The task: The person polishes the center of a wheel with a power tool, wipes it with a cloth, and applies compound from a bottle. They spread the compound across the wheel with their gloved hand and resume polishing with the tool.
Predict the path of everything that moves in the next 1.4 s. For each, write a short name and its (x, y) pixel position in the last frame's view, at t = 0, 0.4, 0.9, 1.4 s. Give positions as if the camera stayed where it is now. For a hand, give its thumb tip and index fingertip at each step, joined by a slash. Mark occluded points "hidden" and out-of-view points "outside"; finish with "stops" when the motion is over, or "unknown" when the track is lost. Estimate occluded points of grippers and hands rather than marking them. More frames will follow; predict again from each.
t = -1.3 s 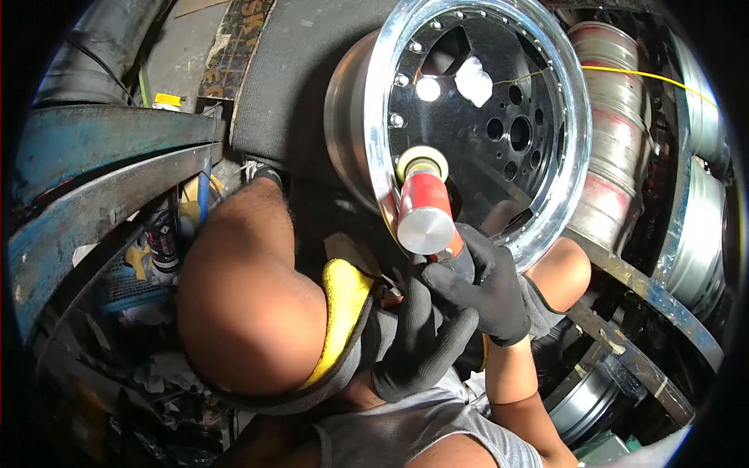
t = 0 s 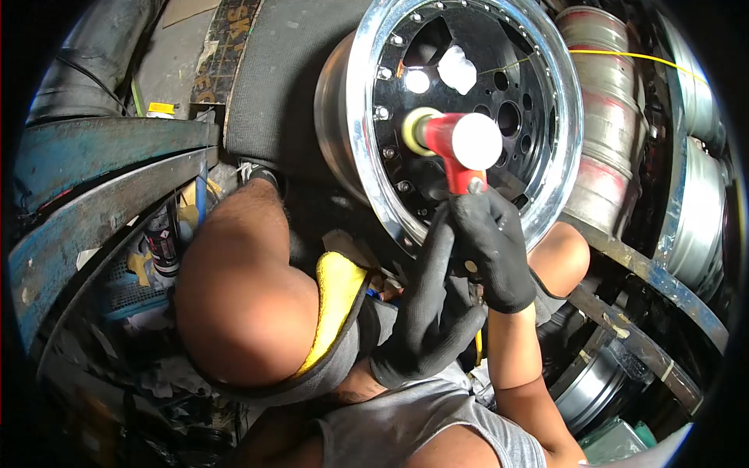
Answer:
red power polisher: (461, 154) (472, 144) (447, 148) (449, 209)
left hand: (473, 304)/(448, 218) (488, 313)/(468, 215) (457, 305)/(445, 224) (454, 297)/(432, 239)
right hand: (454, 198)/(437, 198) (466, 184)/(447, 184) (442, 200)/(430, 196) (444, 262)/(445, 229)

